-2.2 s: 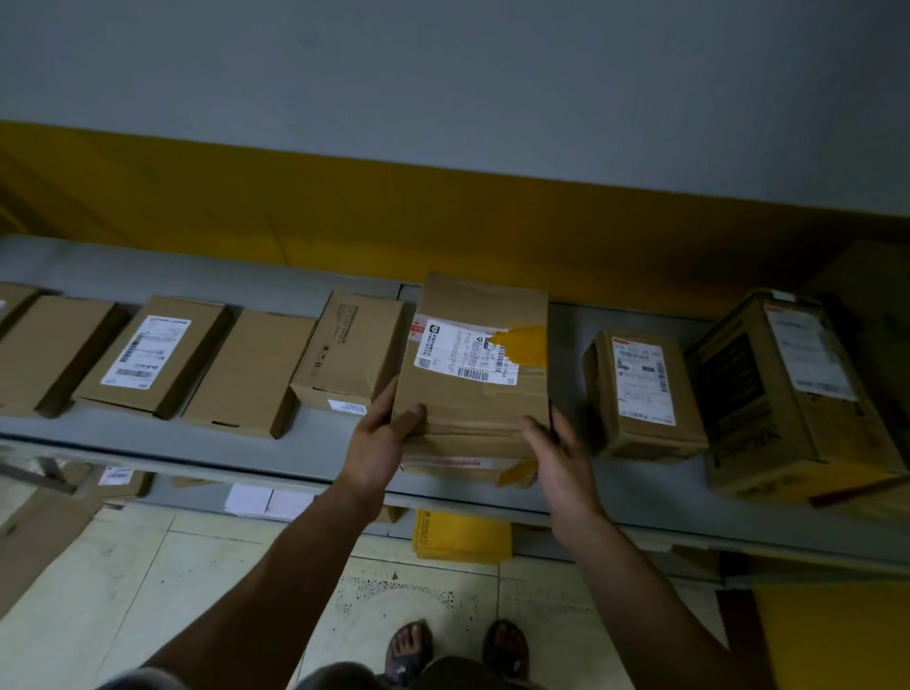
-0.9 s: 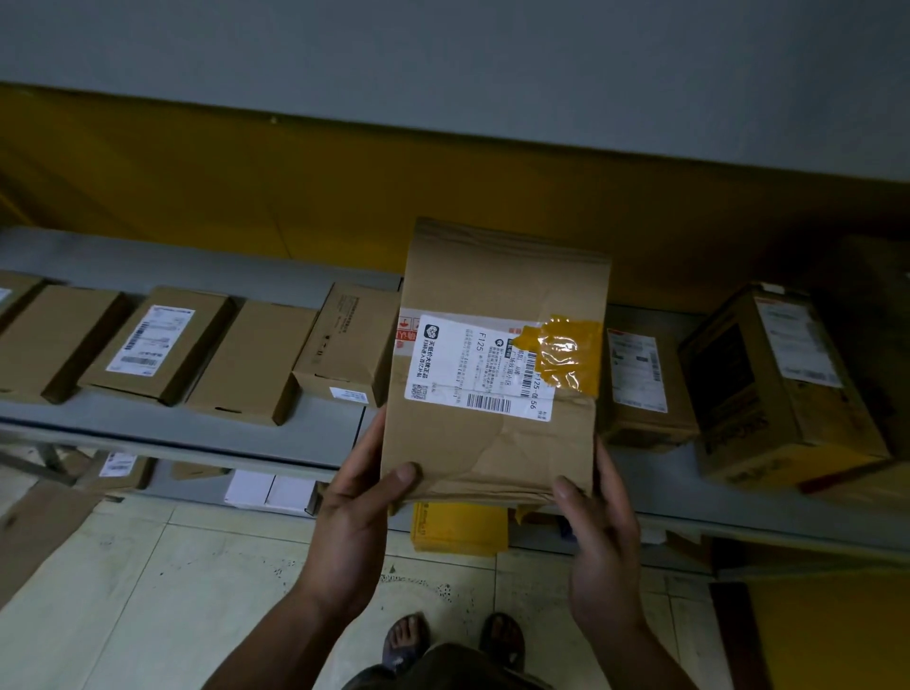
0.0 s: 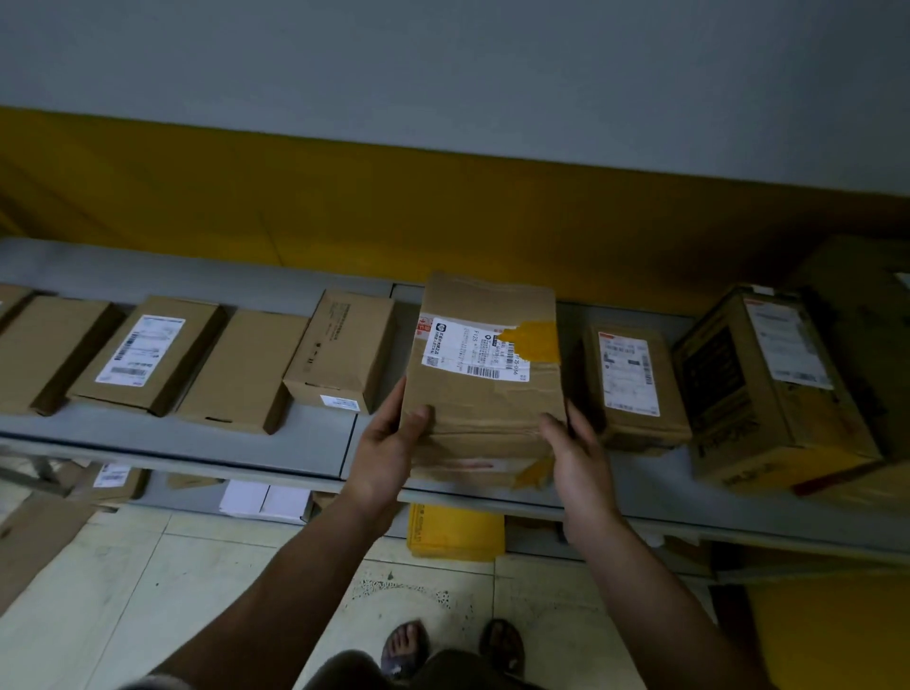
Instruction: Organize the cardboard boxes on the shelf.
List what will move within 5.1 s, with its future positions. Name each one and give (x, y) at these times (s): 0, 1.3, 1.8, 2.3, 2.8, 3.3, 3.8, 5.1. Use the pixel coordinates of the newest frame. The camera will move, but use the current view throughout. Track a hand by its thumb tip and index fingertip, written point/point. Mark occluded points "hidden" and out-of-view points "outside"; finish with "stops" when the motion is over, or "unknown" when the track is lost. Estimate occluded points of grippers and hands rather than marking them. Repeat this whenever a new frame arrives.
small thick cardboard box: (341, 350) (341, 350) (341, 350) (334, 348) (345, 349) (345, 367) (340, 370) (336, 365)
left hand: (430, 406)/(421, 369) (386, 397)/(383, 381) (297, 400)/(296, 388) (263, 382)/(260, 359) (289, 388)/(298, 378) (298, 399)/(290, 398) (281, 393)/(294, 401) (258, 390)/(269, 369)
right hand: (543, 411)/(552, 388) (536, 385)/(540, 342) (398, 388)/(394, 348) (310, 393)/(342, 365) (327, 389)/(359, 365) (339, 413)/(359, 385) (332, 406)/(359, 380) (319, 382)/(338, 357)

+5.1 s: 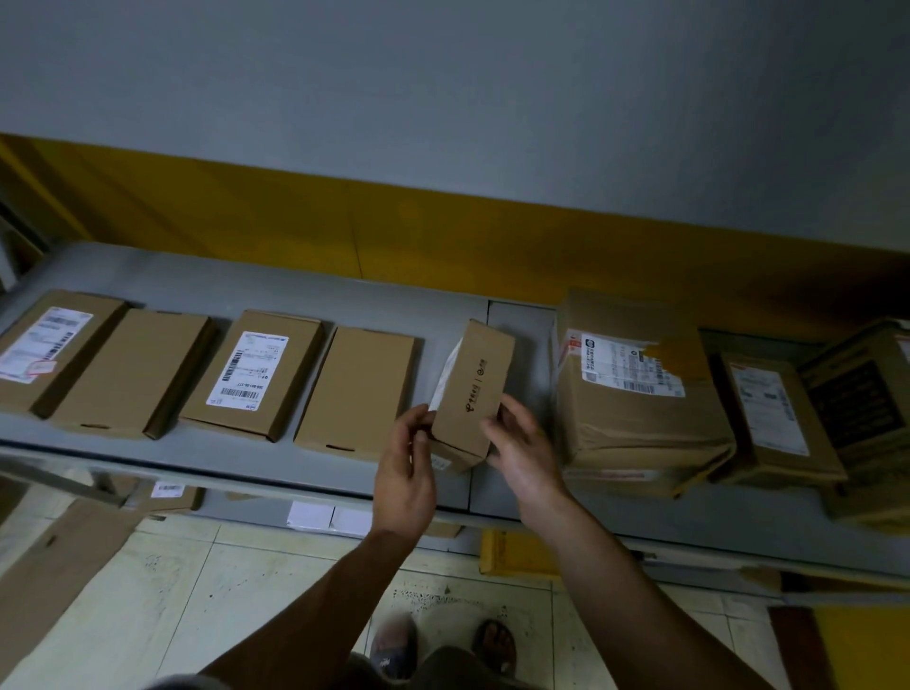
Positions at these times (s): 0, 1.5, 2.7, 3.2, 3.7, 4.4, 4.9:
left hand: (423, 430)/(428, 406) (421, 456)/(415, 439) (437, 416)/(440, 407) (444, 409)/(447, 398) (444, 414)/(443, 402) (313, 446)/(294, 427) (292, 444)/(309, 422)
right hand: (481, 420)/(489, 392) (498, 442)/(501, 401) (519, 400)/(515, 403) (507, 407)/(497, 402) (510, 405)/(503, 386) (384, 443)/(394, 414) (341, 446)/(375, 425)

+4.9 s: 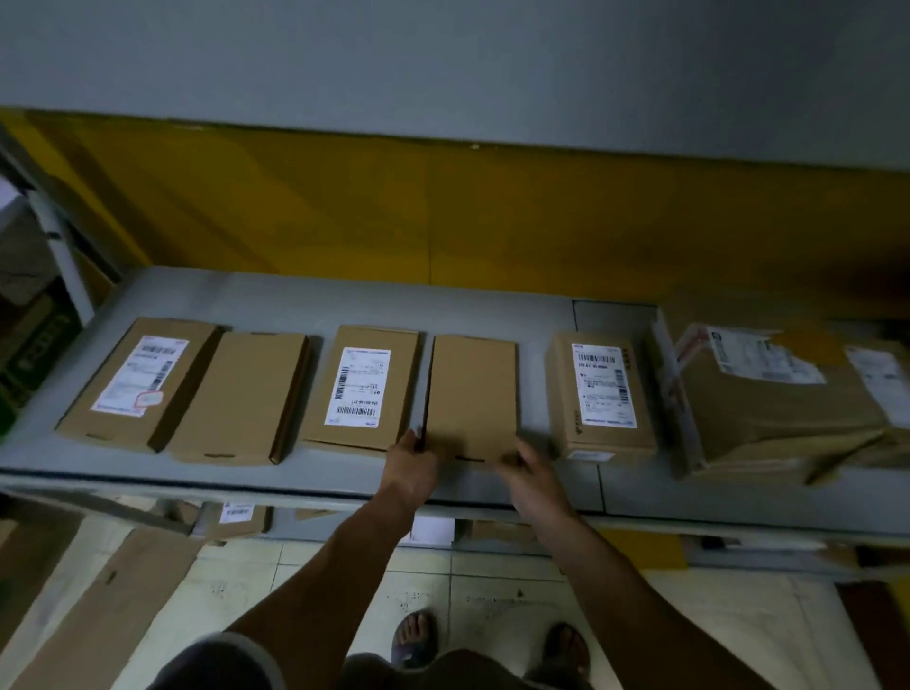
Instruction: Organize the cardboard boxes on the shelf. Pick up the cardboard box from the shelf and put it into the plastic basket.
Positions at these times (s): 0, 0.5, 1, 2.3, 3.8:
flat cardboard box with red-bordered sticker: (472, 398) (466, 384) (466, 390) (478, 378) outside
left hand: (429, 457)/(437, 434) (438, 429)/(415, 401) (492, 462)/(490, 415) (426, 450)/(407, 413) outside
right hand: (486, 456)/(505, 433) (501, 425)/(506, 408) (481, 403)/(483, 395) (517, 439)/(506, 407) outside

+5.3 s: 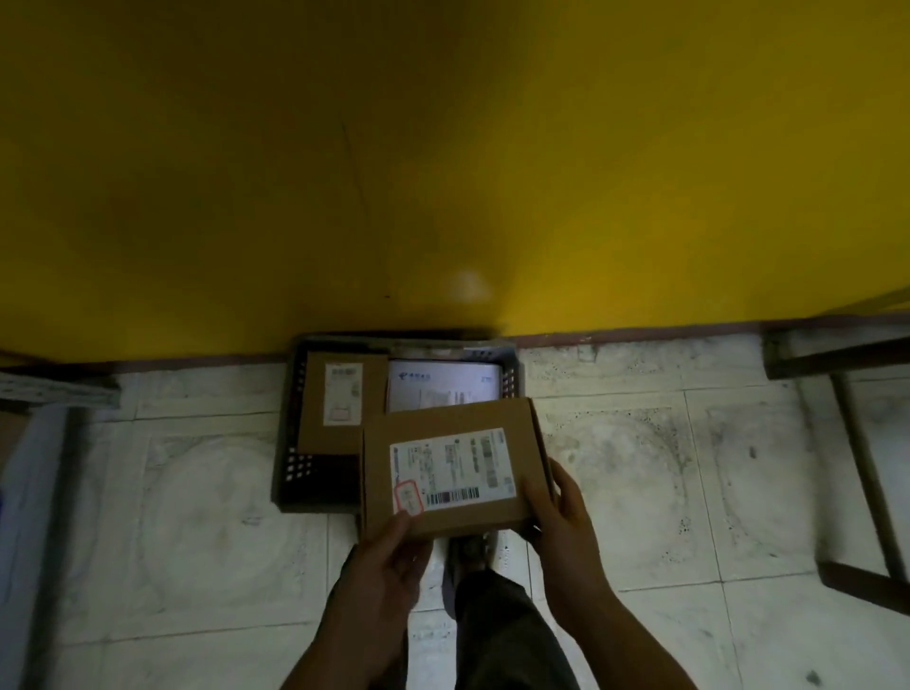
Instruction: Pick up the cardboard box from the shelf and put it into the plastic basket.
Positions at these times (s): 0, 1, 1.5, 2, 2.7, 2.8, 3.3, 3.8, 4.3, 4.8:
flat cardboard box with red-bordered sticker: (455, 468) (446, 390) (444, 389) (444, 389) hidden hidden hidden hidden hidden hidden
left hand: (410, 519)/(415, 496) (427, 414)/(428, 411) (424, 412)/(428, 409) (362, 424)/(369, 417) outside outside unknown
right hand: (529, 477)/(540, 457) (477, 420)/(478, 418) (472, 416)/(470, 414) (430, 432)/(426, 425) (88, 660)/(78, 665) outside unknown

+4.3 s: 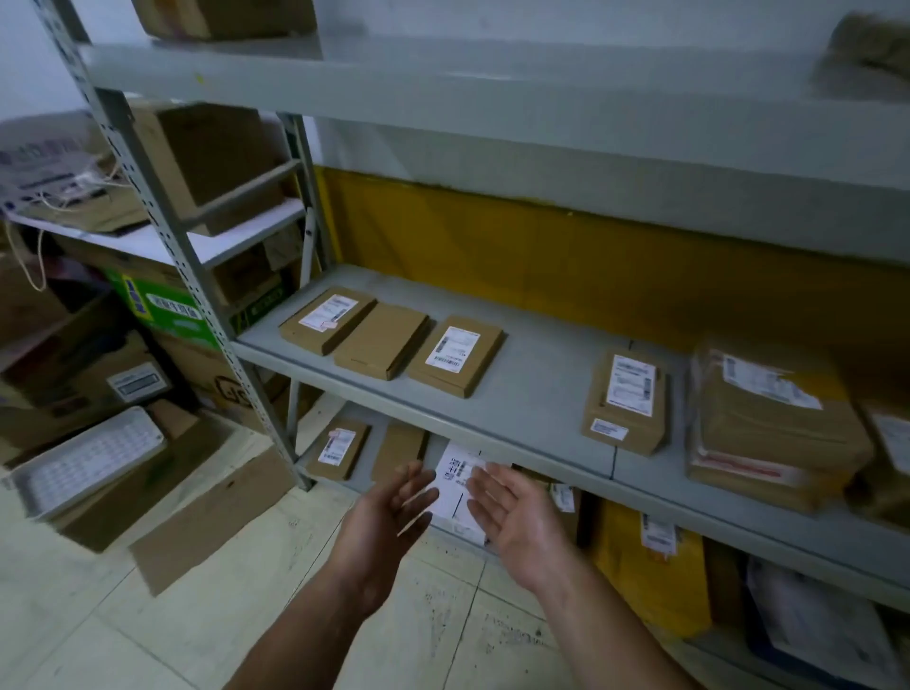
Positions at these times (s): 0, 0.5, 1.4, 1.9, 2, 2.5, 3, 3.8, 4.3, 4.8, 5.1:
flat cardboard box with white label: (456, 354) (456, 354) (453, 350) (458, 338) (458, 331) (460, 319) (463, 330) (475, 345) (458, 338) stops
left hand: (409, 468)/(430, 464) (392, 358)/(404, 360) (420, 347)/(423, 350) (408, 351)/(419, 335) (405, 349)/(417, 331) (399, 346)/(411, 329) (413, 346)/(424, 342) (441, 355)/(442, 356) (399, 345)/(404, 346) (330, 347)/(333, 336) (330, 346)/(339, 346)
right hand: (495, 471)/(477, 468) (455, 384)/(449, 385) (461, 360)/(457, 367) (466, 360)/(477, 356) (467, 357)/(476, 350) (469, 366)/(476, 350) (481, 361)/(486, 355) (494, 367)/(493, 374) (458, 356)/(461, 356) (381, 353)/(388, 359) (372, 355)/(370, 351)

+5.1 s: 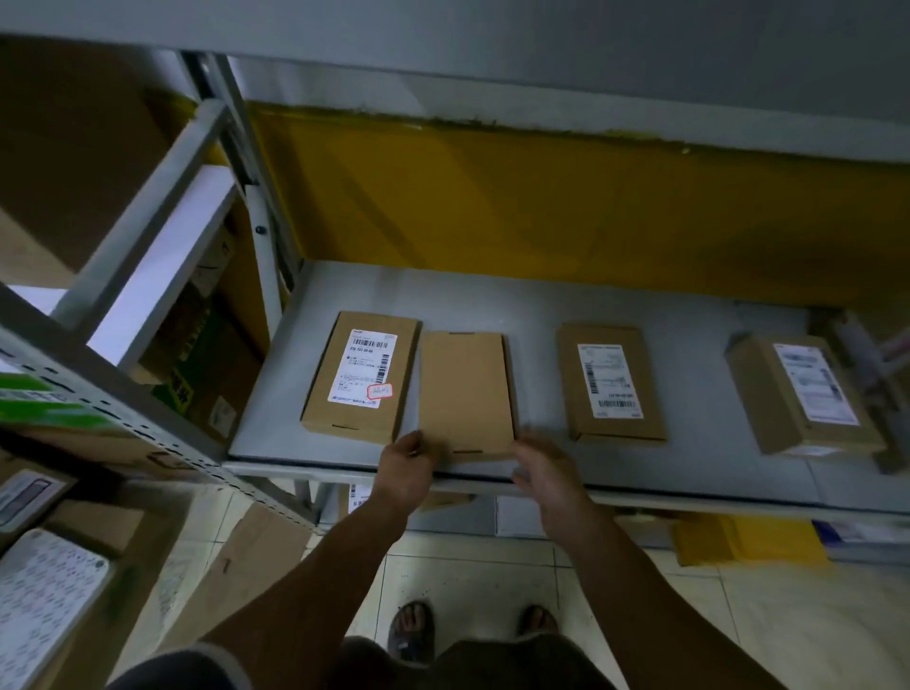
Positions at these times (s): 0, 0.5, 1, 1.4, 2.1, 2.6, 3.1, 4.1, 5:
flat cardboard box with red-bordered sticker: (466, 394) (466, 379) (516, 382) (500, 397) (509, 382) (515, 374) (564, 397) outside outside
left hand: (436, 448)/(438, 435) (437, 421)/(416, 406) (504, 443)/(503, 400) (528, 477)/(540, 457) (459, 439)/(457, 416) (467, 435)/(464, 407) (514, 473)/(515, 436) outside outside
right hand: (512, 445)/(510, 442) (521, 433)/(515, 422) (529, 387)/(514, 389) (524, 415)/(523, 413) (563, 416)/(546, 397) (568, 413)/(558, 388) (600, 448)/(586, 423) outside outside

